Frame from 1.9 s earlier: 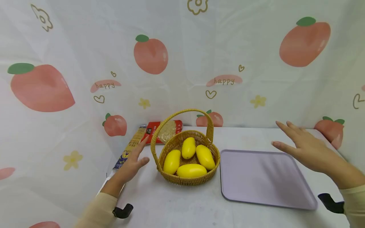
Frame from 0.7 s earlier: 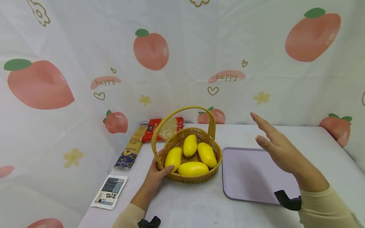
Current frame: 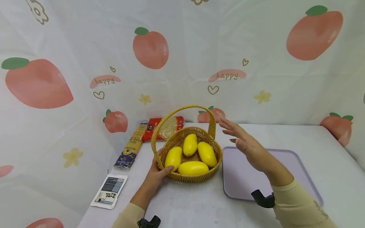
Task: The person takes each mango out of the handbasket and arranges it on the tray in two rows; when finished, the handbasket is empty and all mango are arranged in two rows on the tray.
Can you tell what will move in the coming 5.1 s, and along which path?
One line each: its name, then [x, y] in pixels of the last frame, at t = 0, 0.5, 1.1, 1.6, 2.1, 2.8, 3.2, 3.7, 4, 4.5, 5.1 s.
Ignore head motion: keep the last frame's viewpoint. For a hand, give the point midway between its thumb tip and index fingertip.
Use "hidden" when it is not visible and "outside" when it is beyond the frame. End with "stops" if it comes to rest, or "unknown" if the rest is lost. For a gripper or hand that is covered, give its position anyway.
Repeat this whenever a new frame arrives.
yellow mango: [193, 168] [193, 168] [193, 168] [193, 168] [189, 168] [189, 167] [193, 159] [204, 152] [217, 153] [239, 148] [250, 153]
right hand: [226, 128] [211, 136] [196, 143] [184, 153] [183, 169] [184, 168] [190, 161] [199, 153] [213, 153] [235, 144] [246, 149]

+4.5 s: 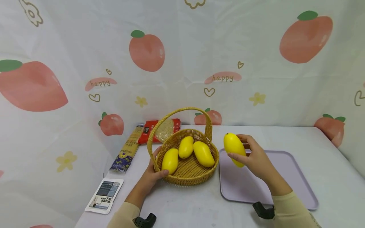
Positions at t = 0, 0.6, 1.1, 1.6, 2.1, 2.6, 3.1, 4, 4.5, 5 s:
yellow mango: [235, 149] [246, 154] [249, 159] [248, 159] [244, 157] stops
right hand: [231, 145] [242, 151] [247, 154] [247, 154] [245, 154] [245, 153] [246, 147] [248, 132] [239, 136] [217, 144]

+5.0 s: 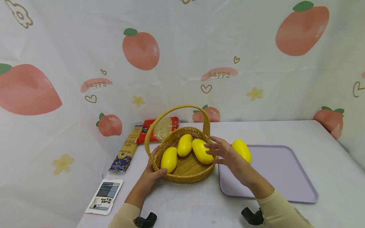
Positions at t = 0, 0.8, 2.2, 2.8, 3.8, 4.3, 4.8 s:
yellow mango: [202, 151] [199, 154] [188, 158] [190, 155] [232, 151] [255, 139] [267, 139]
right hand: [214, 141] [190, 141] [185, 156] [186, 153] [231, 148] [255, 135] [266, 135]

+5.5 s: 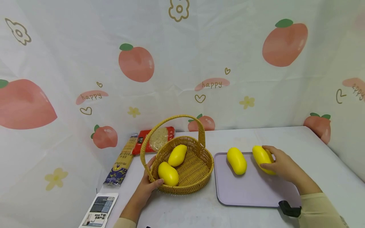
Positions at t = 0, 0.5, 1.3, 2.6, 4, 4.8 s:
right hand: [262, 157] [261, 157] [262, 156] [257, 142] [207, 152] [175, 158]

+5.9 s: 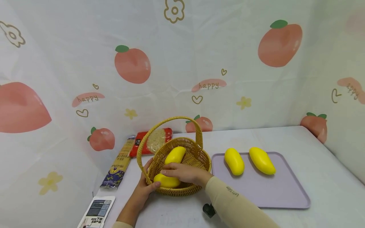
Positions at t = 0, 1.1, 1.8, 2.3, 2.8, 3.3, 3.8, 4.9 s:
yellow mango: [167, 181] [172, 166] [182, 169] [199, 177] [217, 182] [230, 185] [236, 187] [240, 189]
right hand: [160, 173] [167, 165] [179, 169] [196, 176] [214, 181] [227, 185] [234, 188] [239, 188]

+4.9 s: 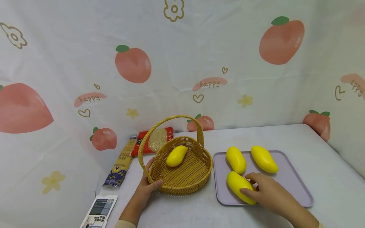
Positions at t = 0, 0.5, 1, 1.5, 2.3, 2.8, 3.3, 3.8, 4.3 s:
right hand: [241, 187] [241, 188] [238, 187] [240, 186] [241, 167] [238, 149] [219, 140] [201, 141] [188, 144]

